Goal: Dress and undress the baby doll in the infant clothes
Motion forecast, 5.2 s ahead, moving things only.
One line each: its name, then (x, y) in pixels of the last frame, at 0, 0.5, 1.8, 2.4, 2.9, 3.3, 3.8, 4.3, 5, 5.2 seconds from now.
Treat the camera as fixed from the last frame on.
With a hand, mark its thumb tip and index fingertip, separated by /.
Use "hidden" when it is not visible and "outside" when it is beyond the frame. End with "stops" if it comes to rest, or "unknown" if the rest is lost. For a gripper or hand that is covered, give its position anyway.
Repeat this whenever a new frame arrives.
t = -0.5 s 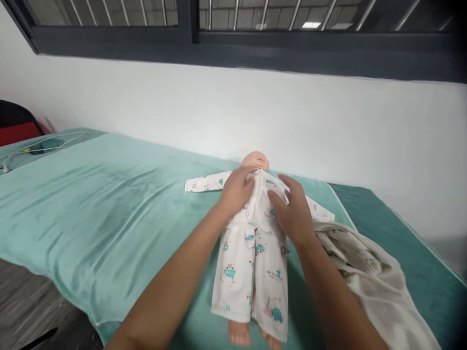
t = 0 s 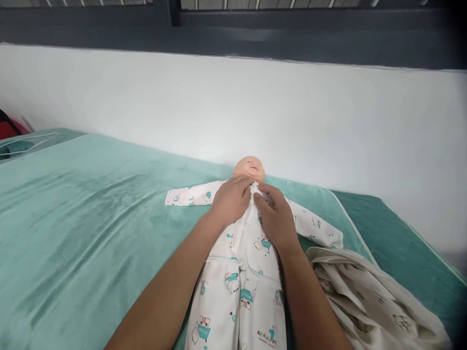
left hand: (248, 186)/(258, 182) (248, 186)/(255, 182) (247, 188)/(258, 186) (248, 202)/(254, 200) (243, 202)/(249, 204) (244, 202)/(248, 204) (246, 202)/(251, 200) (248, 205)/(257, 203) (249, 208)/(251, 217) (253, 224)/(253, 227)
right hand: (258, 194)/(256, 187) (258, 194)/(257, 182) (261, 192)/(259, 182) (257, 200)/(248, 196) (254, 204)/(251, 203) (256, 200)/(253, 203) (259, 198)/(253, 195) (260, 193)/(255, 200) (269, 188)/(260, 197) (272, 187)/(268, 207)

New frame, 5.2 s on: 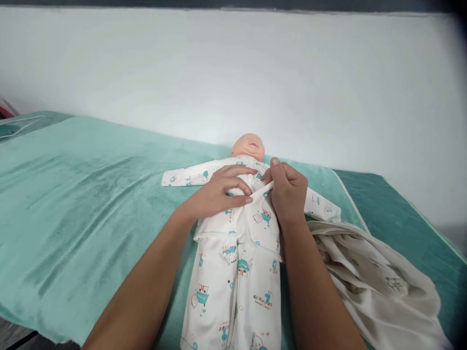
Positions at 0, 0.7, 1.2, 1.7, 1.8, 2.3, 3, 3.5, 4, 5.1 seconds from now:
white printed baby shirt: (244, 205) (243, 206) (244, 206) (251, 203) (251, 202) (244, 190) (242, 189) (242, 186) (210, 186) (210, 203)
left hand: (252, 199)/(252, 201) (245, 198)/(248, 198) (251, 199)/(249, 206) (239, 183)/(237, 176) (235, 180)/(234, 178) (186, 170)/(188, 163) (214, 169)/(221, 160) (201, 168)/(215, 159) (202, 165)/(206, 161) (190, 173)/(198, 165)
right hand: (273, 159)/(268, 182) (253, 166)/(253, 185) (258, 163)/(257, 183) (294, 157)/(287, 174) (292, 160)/(289, 169) (286, 182)/(280, 171) (272, 172)/(263, 168) (287, 174)/(276, 167) (211, 171)/(216, 174) (231, 161)/(226, 159)

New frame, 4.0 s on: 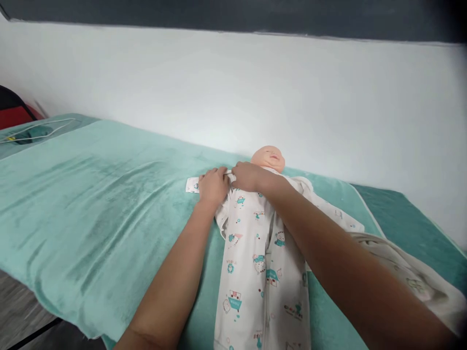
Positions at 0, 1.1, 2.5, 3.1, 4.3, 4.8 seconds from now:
white printed baby shirt: (233, 196) (231, 214) (322, 243) (325, 237) (318, 247) (318, 247)
white printed baby pants: (261, 270) (261, 270) (261, 270) (261, 270) (261, 270) (269, 275)
left hand: (224, 175)/(227, 171) (213, 182)/(219, 175) (235, 186)/(244, 174) (301, 207)/(301, 206) (293, 193)/(294, 184) (266, 180)/(265, 173)
right hand: (234, 182)/(237, 185) (256, 175)/(250, 172) (304, 194)/(303, 182) (319, 197)/(315, 189) (347, 196)/(346, 191) (299, 191)/(294, 182)

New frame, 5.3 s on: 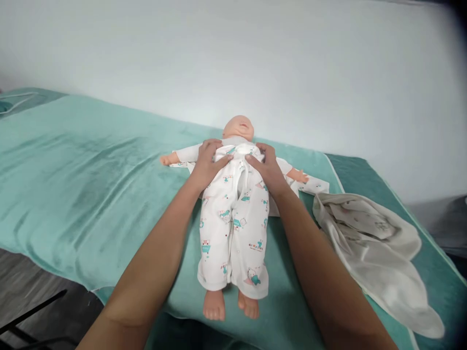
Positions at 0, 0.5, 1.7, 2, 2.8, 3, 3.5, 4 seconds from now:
white printed baby pants: (235, 219) (233, 229) (233, 228) (230, 235) (233, 240) (233, 239) (236, 234) (233, 234)
left hand: (231, 155)/(226, 150) (216, 162)/(213, 164) (212, 177)/(208, 178) (213, 189)/(209, 191) (223, 264)/(210, 204) (224, 316)/(212, 226) (239, 278)/(221, 214) (233, 281)/(220, 214)
right hand: (247, 156)/(254, 147) (265, 161)/(271, 177) (261, 192)/(264, 188) (248, 207)/(253, 204) (263, 209)/(260, 205) (264, 212)/(260, 203) (254, 221)/(262, 227) (238, 281)/(249, 224)

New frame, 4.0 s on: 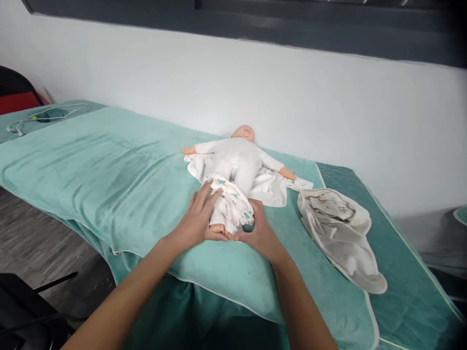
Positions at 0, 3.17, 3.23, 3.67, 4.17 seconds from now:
white printed baby pants: (229, 206) (180, 217) (180, 224) (173, 220) (186, 205)
left hand: (227, 242)/(220, 189) (160, 132)/(129, 128) (160, 153)/(129, 148) (173, 76)/(170, 89) (175, 186)/(172, 174)
right hand: (230, 234)/(242, 200) (262, 139)/(291, 150) (248, 182)/(278, 177) (129, 133)/(163, 132) (197, 182)/(197, 190)

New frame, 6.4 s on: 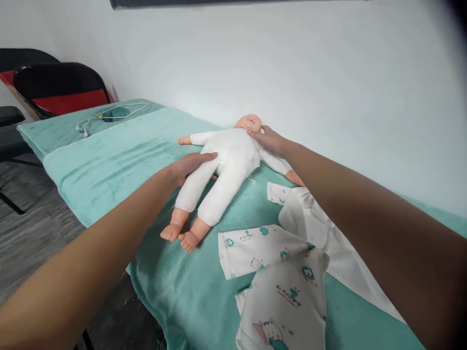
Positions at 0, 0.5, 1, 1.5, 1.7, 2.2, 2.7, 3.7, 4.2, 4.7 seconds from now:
baby doll: (230, 156) (233, 165) stops
white printed baby shirt: (328, 238) (401, 271) hidden hidden hidden hidden outside hidden hidden hidden
white printed baby pants: (281, 282) (273, 284) (430, 342) hidden hidden hidden (240, 314) hidden hidden hidden
left hand: (220, 153)/(219, 163) (283, 262)/(269, 234) outside unknown
right hand: (248, 132)/(253, 130) (329, 197)/(337, 202) unknown

